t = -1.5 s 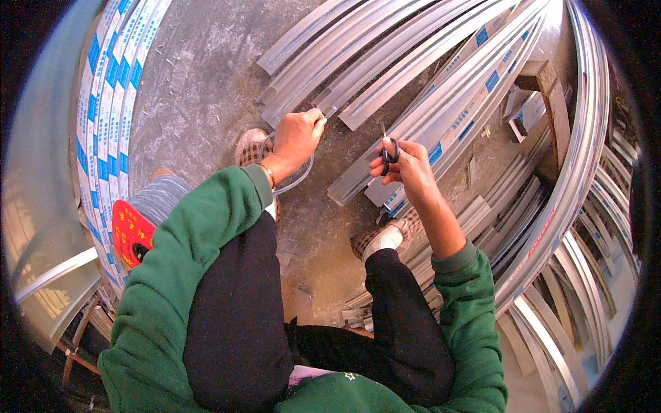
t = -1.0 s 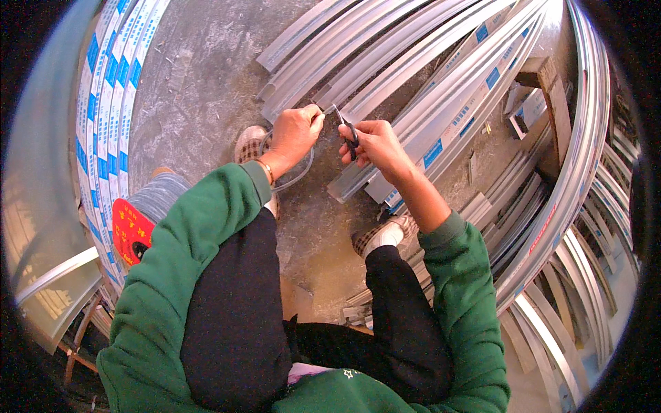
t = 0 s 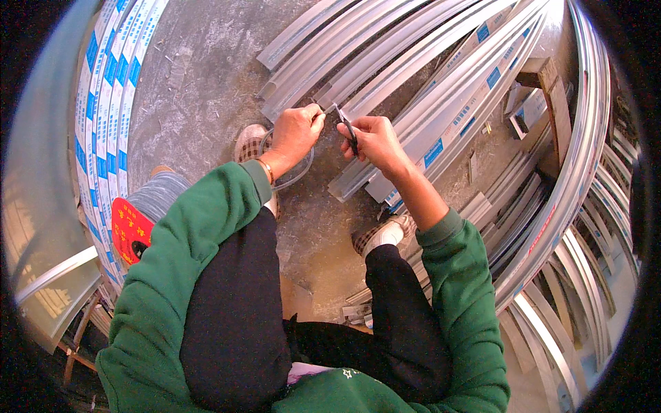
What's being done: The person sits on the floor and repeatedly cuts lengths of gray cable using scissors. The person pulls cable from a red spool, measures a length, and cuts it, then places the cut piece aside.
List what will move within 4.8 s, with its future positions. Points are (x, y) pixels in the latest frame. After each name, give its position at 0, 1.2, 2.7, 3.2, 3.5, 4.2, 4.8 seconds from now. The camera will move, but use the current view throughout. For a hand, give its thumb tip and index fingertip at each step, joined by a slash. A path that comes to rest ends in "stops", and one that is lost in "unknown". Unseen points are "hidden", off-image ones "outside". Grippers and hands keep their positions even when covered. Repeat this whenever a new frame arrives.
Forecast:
black-handled scissors: (348, 130) (347, 129) (345, 130) (346, 130) (345, 130) (342, 127) (390, 86)
gray cable strip: (305, 172) (304, 171) (305, 172) (305, 170) (306, 169) (304, 165) (306, 156)
right hand: (338, 124)/(343, 140) (338, 124)/(344, 140) (337, 127)/(343, 142) (336, 127)/(342, 141) (335, 126)/(341, 139) (337, 121)/(341, 134) (388, 71)/(381, 85)

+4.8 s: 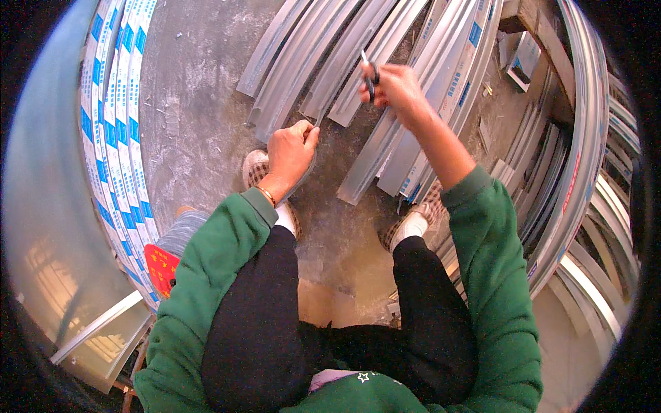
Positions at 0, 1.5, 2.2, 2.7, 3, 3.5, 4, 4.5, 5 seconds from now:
black-handled scissors: (370, 76) (357, 100) (368, 98) (349, 113) (350, 114) (350, 114) (396, 23) (341, 124) (344, 124)
gray cable strip: (311, 167) (309, 171) (311, 133) (304, 145) (307, 143) (306, 144) (304, 152) (300, 157) (298, 159)
left hand: (319, 129)/(312, 133) (319, 136)/(309, 134) (304, 136)/(300, 134) (319, 83)/(314, 81) (331, 78)/(321, 78) (331, 80)/(322, 79) (318, 103)/(310, 101) stops
right hand: (361, 63)/(362, 78) (348, 92)/(350, 107) (361, 85)/(359, 103) (344, 102)/(341, 120) (345, 104)/(343, 121) (345, 102)/(344, 117) (392, 17)/(386, 26) (337, 114)/(334, 132) (337, 114)/(337, 130)

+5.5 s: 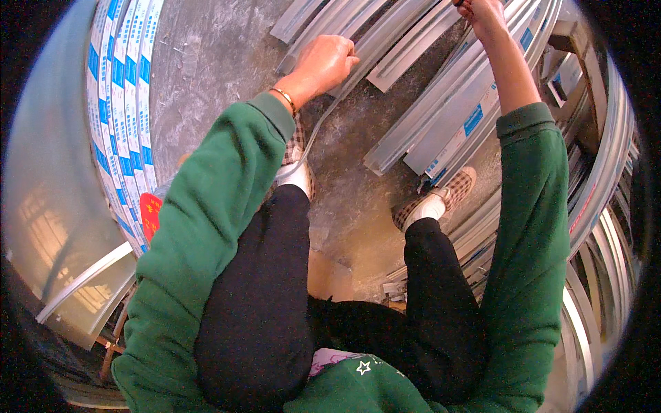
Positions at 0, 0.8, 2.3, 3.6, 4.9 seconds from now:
black-handled scissors: (461, 3) (388, 94) (392, 87) outside outside
gray cable strip: (321, 120) (330, 111) (327, 114) (308, 120) (312, 78)
left hand: (357, 60)/(347, 56) (357, 62)/(346, 60) (356, 65)/(349, 61) (337, 51)/(328, 50) (325, 46)/(316, 46)
right hand: outside (383, 80)/(375, 99) (395, 75)/(380, 91) outside outside

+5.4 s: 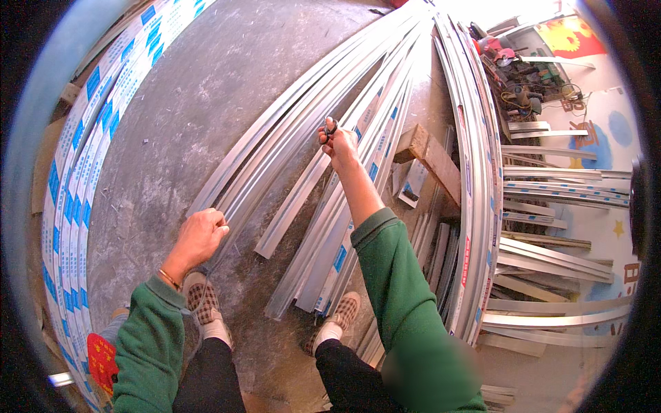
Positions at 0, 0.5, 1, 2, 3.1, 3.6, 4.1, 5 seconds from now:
black-handled scissors: (329, 129) (328, 133) (247, 241) (217, 241) (202, 246) (419, 187) (430, 215) (443, 256)
gray cable strip: (215, 260) (205, 278) (195, 252) (174, 300) (193, 270) (256, 302) (302, 286) (305, 310)
left hand: (227, 229)/(219, 229) (230, 220)/(223, 217) (212, 202)/(205, 199) (193, 233)/(194, 248) (179, 226)/(190, 223) (192, 339)/(187, 315) outside outside
right hand: (327, 117)/(321, 129) (327, 116)/(322, 129) (244, 237)/(250, 247) (217, 237)/(213, 247) (197, 259)/(192, 238) (420, 183)/(407, 160) unknown

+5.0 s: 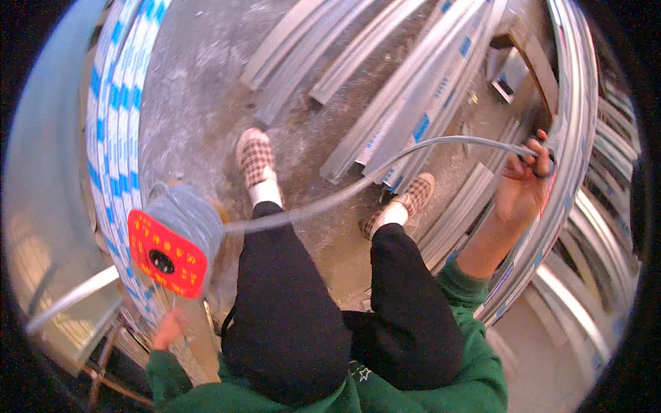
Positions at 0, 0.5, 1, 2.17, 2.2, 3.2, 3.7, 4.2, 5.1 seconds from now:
black-handled scissors: (541, 160) (472, 180) (442, 177) (426, 171) (425, 170) (384, 164) (361, 140) (367, 151) (396, 155)
gray cable strip: (372, 178) (383, 161) (380, 179) (377, 189) (378, 189) (361, 208) (347, 197) (352, 204) (420, 135)
plain silver aluminum profile: (398, 74) (398, 74) (427, 20) outside outside (439, 0) stops
aluminum profile with blue-and-white film: (454, 108) (454, 108) (454, 108) (454, 108) (454, 108) (454, 108) (454, 108) (468, 75) (499, 62)
left hand: (175, 309)/(177, 306) (332, 145)/(334, 106) (370, 98)/(353, 86) (348, 49)/(335, 32) (348, 47)/(336, 27) (392, 145)/(392, 155) (367, 122)/(371, 141) (375, 134)/(380, 154) (423, 177)/(400, 155)
right hand: (547, 167)/(539, 133) (468, 175)/(474, 165) (437, 176)/(444, 165) (421, 170)/(428, 158) (421, 169)/(428, 158) (389, 164)/(398, 157) (429, 132)/(437, 145) (423, 128)/(429, 139) (446, 122)/(449, 125)

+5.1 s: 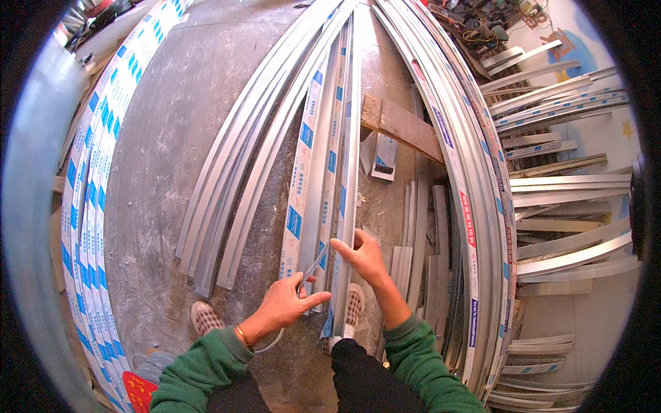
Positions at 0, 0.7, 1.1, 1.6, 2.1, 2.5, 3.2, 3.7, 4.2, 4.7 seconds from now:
black-handled scissors: (302, 290) hidden hidden hidden hidden hidden (249, 310) (282, 299) (291, 281) (264, 320)
gray cable strip: (314, 265) (281, 270) (252, 306) (267, 261) (252, 319) (247, 317) (241, 268) (249, 267) (280, 302) (255, 322)
aluminum profile with blue-and-white film: (349, 165) (319, 168) (321, 176) (298, 161) (262, 186) (256, 187) (226, 239) stops
left hand: (327, 297)/(309, 286) (303, 309)/(277, 299) (303, 326)/(280, 314) (285, 306)/(262, 295) (258, 286)/(237, 273) (250, 277)/(228, 267) (244, 287)/(248, 297) (252, 287)/(263, 295) (277, 310)/(283, 320) (254, 323)/(257, 323)
right hand: (334, 242)/(343, 239) (300, 185)/(302, 187) (307, 207)/(310, 207) (286, 183)/(287, 186) (256, 204)/(274, 219) (253, 199)/(265, 213) (248, 315)/(252, 319) (275, 306)/(276, 304) (281, 287)/(283, 282) (268, 329)/(273, 325)

